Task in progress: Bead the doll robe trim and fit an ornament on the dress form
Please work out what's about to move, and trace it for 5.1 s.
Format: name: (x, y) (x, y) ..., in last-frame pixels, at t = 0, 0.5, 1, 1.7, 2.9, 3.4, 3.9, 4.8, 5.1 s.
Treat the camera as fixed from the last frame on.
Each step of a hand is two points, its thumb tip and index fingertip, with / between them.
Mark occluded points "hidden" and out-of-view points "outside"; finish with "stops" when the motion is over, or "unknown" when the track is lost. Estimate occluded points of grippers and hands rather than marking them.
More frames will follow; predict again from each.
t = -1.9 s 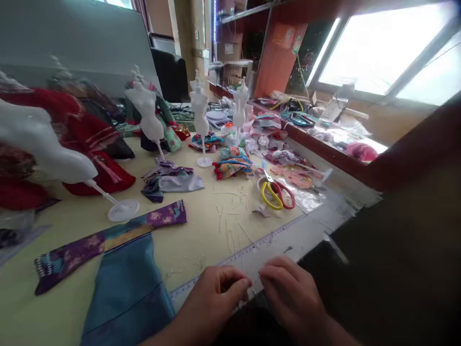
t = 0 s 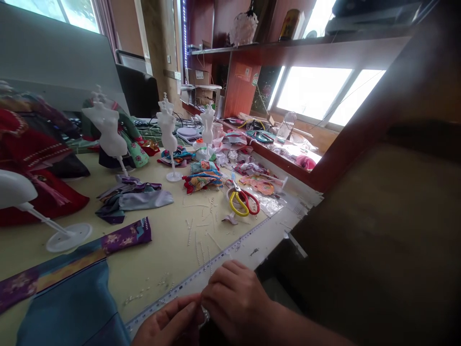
small pearl bead strand: (205, 312) hidden hidden hidden hidden hidden hidden (159, 247) (123, 262)
right hand: (210, 297)/(206, 308) (279, 254)/(278, 259) (300, 247)/(297, 252) (304, 246)/(300, 250) (302, 235)/(300, 236) (304, 236)/(301, 237) (281, 231)/(275, 234) (166, 237)/(161, 238) (139, 252)/(134, 254)

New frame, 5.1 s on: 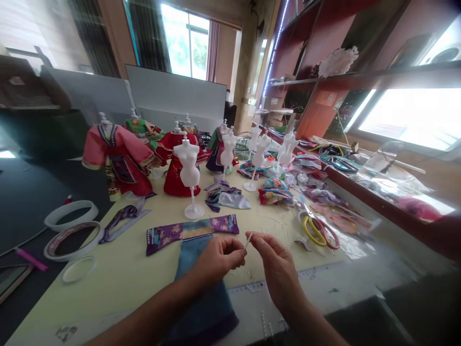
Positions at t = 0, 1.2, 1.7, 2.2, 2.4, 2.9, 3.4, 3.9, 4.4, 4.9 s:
small pearl bead strand: (248, 241) (226, 261) (226, 272) (225, 276) (221, 276) (221, 284) (221, 286) (217, 286) stops
left hand: (250, 250)/(248, 257) (185, 260)/(191, 234) (225, 273)/(227, 281) (223, 274)/(226, 291) (216, 273)/(221, 300) (223, 287)/(230, 284) (222, 290)/(229, 291) (220, 288)/(226, 289) (217, 291)/(222, 300) (217, 291)/(221, 300)
right hand: (258, 238)/(252, 238) (238, 252)/(235, 255) (232, 265)/(229, 268) (237, 270)/(234, 269) (239, 275)/(234, 272) (234, 283)/(224, 284) (234, 285)/(222, 284) (233, 287)/(218, 287) (229, 288)/(217, 292) (230, 288)/(218, 291)

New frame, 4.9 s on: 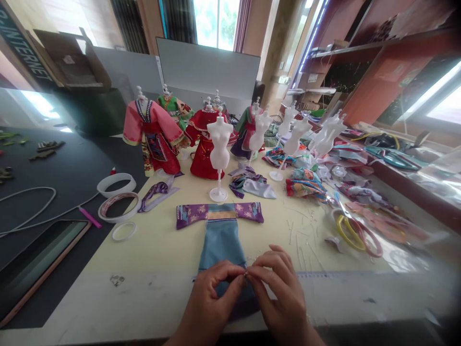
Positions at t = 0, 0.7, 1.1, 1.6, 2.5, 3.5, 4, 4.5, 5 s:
small pearl bead strand: (246, 274) (242, 271) (241, 272) (241, 280) (238, 275) (241, 272) (240, 269) (240, 253) (231, 189)
left hand: (246, 276)/(249, 284) (244, 271)/(247, 277) (241, 270)/(243, 280) (241, 279)/(243, 290) (238, 276)/(245, 281) (239, 274)/(244, 269) (236, 270)/(237, 264) (233, 250)/(232, 255) (223, 189)/(223, 192)
right hand: (259, 275)/(249, 276) (252, 273)/(244, 271) (255, 269)/(245, 260) (247, 269)/(240, 271) (243, 275)/(243, 279) (249, 273)/(249, 282) (251, 271)/(252, 282) (251, 254)/(246, 262) (242, 191)/(239, 196)

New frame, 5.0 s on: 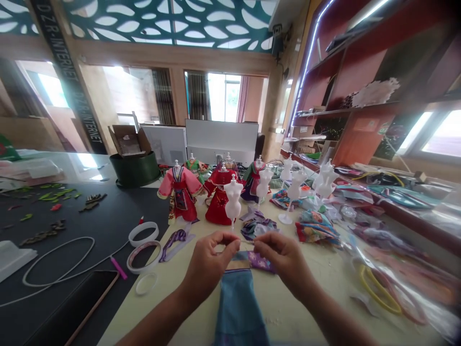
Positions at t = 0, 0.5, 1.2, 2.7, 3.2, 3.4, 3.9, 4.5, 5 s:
small pearl bead strand: (246, 241) (234, 183) (233, 182) (233, 181) (234, 181) (234, 182) stops
left hand: (241, 242)/(240, 243) (227, 185)/(228, 186) (228, 182)/(230, 184) (229, 181)/(231, 185) (232, 180)/(231, 182) (231, 181)/(233, 182) (234, 184)/(234, 182) (235, 185)/(235, 182) (238, 186)/(238, 183)
right hand: (255, 243)/(253, 246) (243, 185)/(241, 189) (242, 183)/(238, 185) (241, 181)/(238, 184) (241, 182)/(238, 185) (241, 182)/(238, 185) (238, 182)/(235, 184) (238, 182)/(235, 184) (242, 184)/(236, 185)

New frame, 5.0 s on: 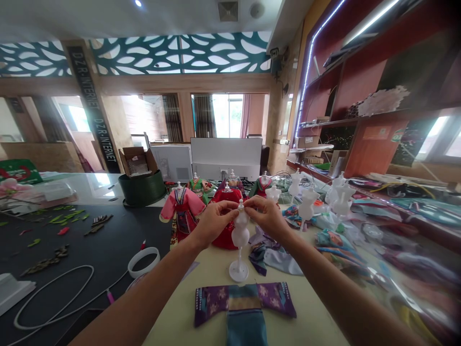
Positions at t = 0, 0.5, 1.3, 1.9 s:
left hand: (243, 211)/(242, 207) (243, 210)/(242, 205) (242, 208)/(240, 201) (229, 216)/(220, 205)
right hand: (247, 208)/(241, 209) (247, 208)/(242, 207) (251, 208)/(247, 204) (263, 234)/(261, 225)

